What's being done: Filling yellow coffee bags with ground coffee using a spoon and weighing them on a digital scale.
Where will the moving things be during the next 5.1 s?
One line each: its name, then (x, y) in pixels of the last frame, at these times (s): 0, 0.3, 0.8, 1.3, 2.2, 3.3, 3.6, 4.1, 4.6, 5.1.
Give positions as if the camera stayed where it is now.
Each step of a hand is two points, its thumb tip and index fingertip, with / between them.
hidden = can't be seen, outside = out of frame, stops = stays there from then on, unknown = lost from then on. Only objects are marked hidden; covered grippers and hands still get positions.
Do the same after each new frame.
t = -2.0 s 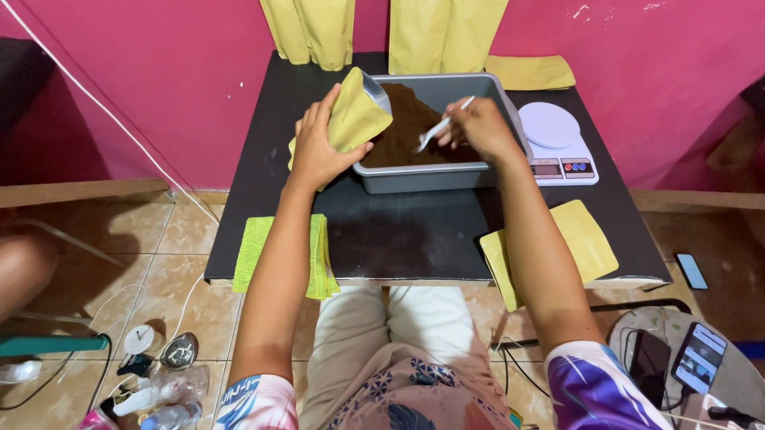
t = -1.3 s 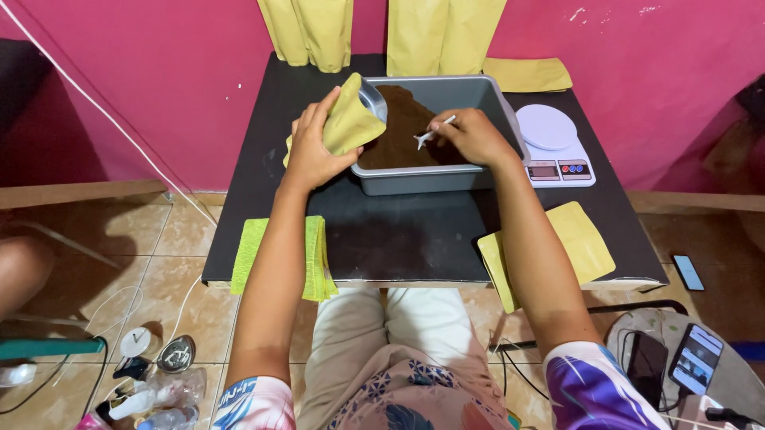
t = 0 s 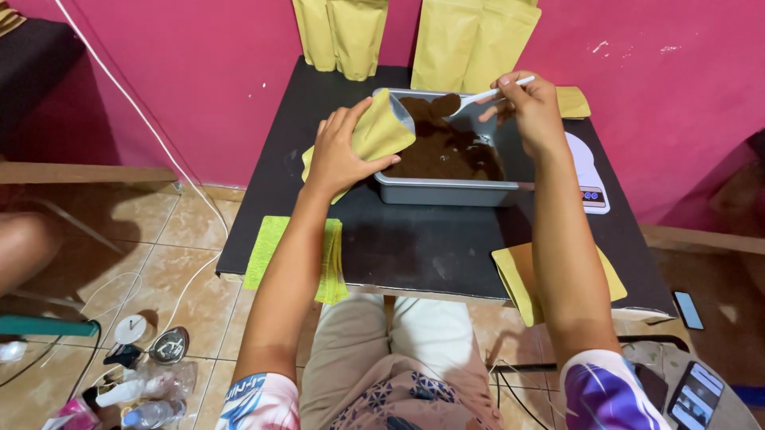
open yellow coffee bag: (372, 135) (372, 134) (370, 133) (341, 110) (329, 107) (315, 95) (321, 98) (321, 96) (324, 100) (350, 114)
white plastic spoon: (482, 96) (462, 88) (469, 95) (473, 134) (463, 142) (464, 142) (470, 131) (472, 140) (461, 149) (461, 157)
left hand: (398, 160)/(372, 100) (398, 161)/(373, 100) (395, 156)/(369, 98) (359, 121)/(298, 84) (355, 139)/(307, 101) (351, 139)/(301, 113) (345, 132)/(298, 98) (351, 143)/(310, 124) (350, 147)/(312, 127) (348, 143)/(335, 89)
right hand: (506, 80)/(498, 87) (484, 68)/(479, 78) (484, 80)/(481, 85) (487, 121)/(484, 127) (469, 139)/(464, 138) (469, 144)/(464, 141) (479, 134)/(474, 130) (478, 141)/(472, 139) (466, 154)/(456, 151) (467, 155)/(461, 159)

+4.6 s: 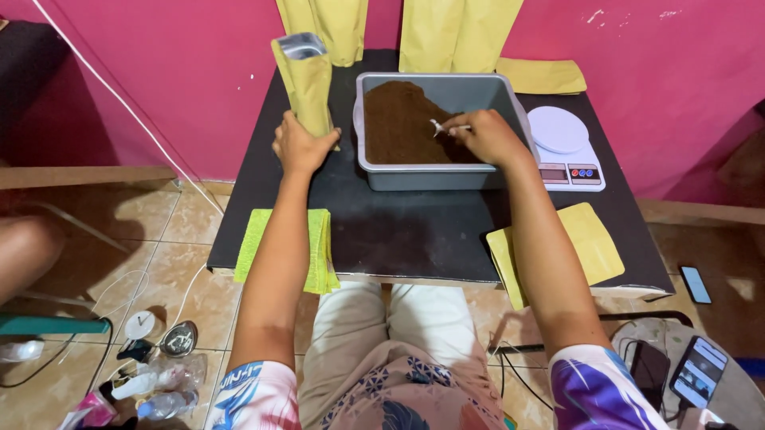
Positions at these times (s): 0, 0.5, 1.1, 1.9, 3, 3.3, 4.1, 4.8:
open yellow coffee bag: (307, 87) (330, 99) (353, 120) (351, 110) (325, 107) (351, 124) (470, 98) (482, 105)
white plastic spoon: (448, 128) (447, 137) (469, 90) (417, 82) (401, 62) stops
grey plastic tub of ground coffee: (436, 129) (436, 129) (436, 129) (436, 129) (434, 99) (435, 89) (435, 77) (435, 77)
left hand: (337, 134)/(298, 116) (331, 129)/(312, 74) (366, 149)/(343, 81) (368, 140)/(336, 81) (354, 127)/(296, 81) (387, 131)/(330, 112) (379, 166)/(392, 140) (377, 170)/(392, 141)
right hand: (453, 134)/(443, 131) (453, 134)/(448, 139) (490, 88)/(488, 81) (432, 84)/(429, 80) (414, 132)/(427, 87) (426, 139)/(421, 98) (420, 163)/(442, 113) (422, 172)/(439, 128)

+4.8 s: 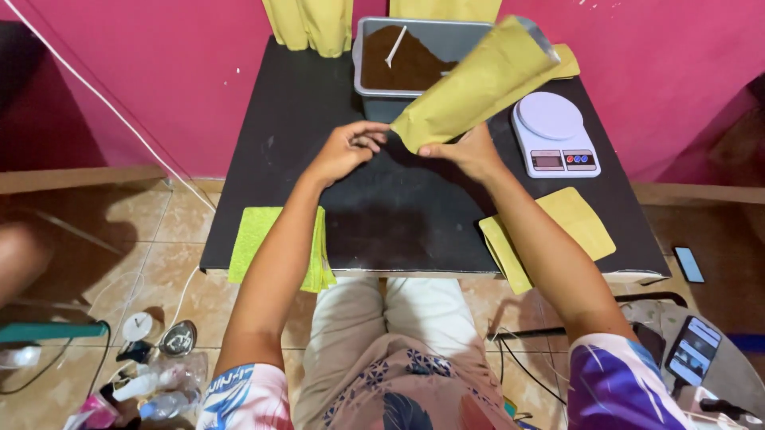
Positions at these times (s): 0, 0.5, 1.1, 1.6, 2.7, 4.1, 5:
open yellow coffee bag: (476, 88) (410, 127) (407, 121) (395, 119) (404, 125) (411, 128) (586, 52)
left hand: (371, 157)/(386, 127) (390, 144)/(389, 147) (391, 183)/(389, 146) (390, 183)/(380, 151) (398, 188)/(399, 151) (405, 181)/(399, 158) (398, 166)/(393, 142)
right hand: (417, 158)/(433, 112) (405, 191)/(408, 153) (445, 175)/(437, 136) (584, 165)/(565, 153) (639, 70)/(621, 84) (468, 169)/(452, 139) (596, 84)/(583, 90)

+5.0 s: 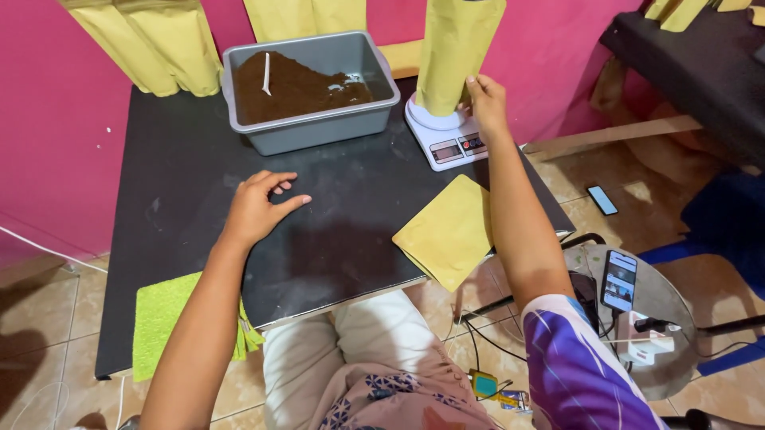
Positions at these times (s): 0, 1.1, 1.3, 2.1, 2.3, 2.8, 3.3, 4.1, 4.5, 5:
open yellow coffee bag: (454, 50) (456, 56) (456, 56) (454, 51) (462, 48) (285, 148) (265, 169) (222, 168) (227, 168) (259, 153)
white plastic spoon: (267, 74) (267, 74) (267, 74) (267, 74) (267, 74) (267, 74) (267, 74) (267, 74) (287, 94) (332, 94)
grey plastic tub of ground coffee: (310, 91) (310, 91) (310, 91) (310, 91) (310, 91) (310, 91) (310, 91) (325, 113) stops
left hand: (304, 202)/(293, 178) (301, 201)/(296, 185) (298, 198)/(294, 182) (297, 196)/(293, 181) (295, 194)/(289, 180) (319, 213)/(258, 132) (305, 205)/(269, 153) (272, 183)/(225, 136) (276, 186)/(233, 139) (276, 183)/(256, 148)
right hand: (471, 77)/(462, 85) (318, 166)/(314, 147) (345, 142)/(347, 120) (413, 95)/(488, 60) (426, 94)/(491, 61) (298, 216)/(305, 126) (330, 104)/(325, 95) (309, 135)/(318, 115) (287, 85)/(286, 87) (328, 101)/(338, 109)

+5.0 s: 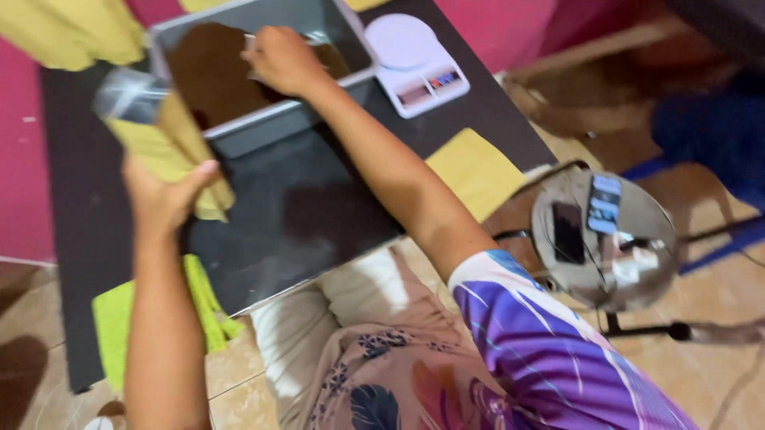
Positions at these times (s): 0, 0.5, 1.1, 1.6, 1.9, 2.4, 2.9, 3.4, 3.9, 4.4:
open yellow coffee bag: (165, 141) (152, 148) (125, 158) (101, 160) (112, 145) (112, 148) (93, 159) (93, 167) (106, 172) (126, 159)
white plastic spoon: (250, 48) (245, 61) (233, 45) (212, 22) (176, 1) (20, 28) outside outside stops
grey plastic tub of ground coffee: (263, 69) (263, 69) (263, 69) (263, 69) (263, 69) (263, 69) (263, 69) (263, 69) (200, 56) (165, 54)
left hand: (208, 169)/(172, 132) (191, 174)/(156, 145) (205, 159)/(66, 108) (172, 147)/(46, 95) (183, 148)/(62, 93) (187, 150)/(71, 97) (172, 140)/(32, 103) (182, 145)/(32, 116) (198, 153)/(58, 124) (212, 148)/(61, 136)
right hand: (250, 58)/(266, 66) (238, 58)/(241, 66) (244, 34)/(236, 34) outside outside outside outside (182, 71)/(174, 28) (215, 103)/(216, 69) (236, 196)/(196, 133)

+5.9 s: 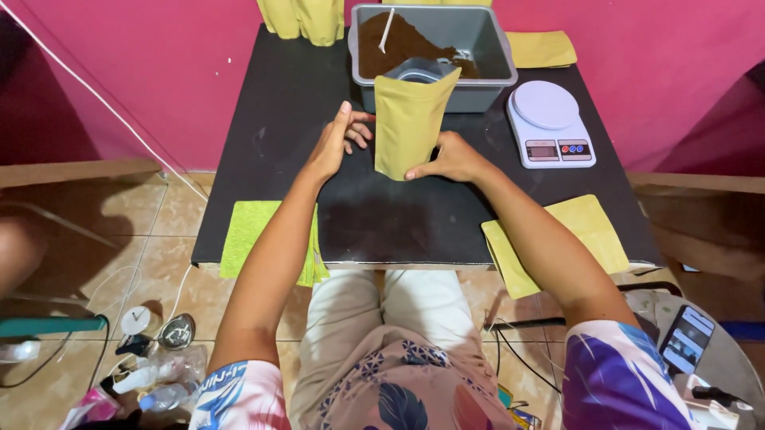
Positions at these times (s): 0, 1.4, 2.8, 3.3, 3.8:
open yellow coffee bag: (410, 123) (414, 115) (423, 91) (414, 120) (409, 123)
left hand: (344, 106)/(371, 118) (364, 156)/(378, 116) (385, 165)/(372, 137) (392, 183)/(395, 133) (375, 165)/(386, 143)
right hand: (409, 182)/(410, 156) (416, 167)/(416, 146) (410, 153)/(427, 129) (397, 177)/(412, 117) (403, 189)/(405, 148)

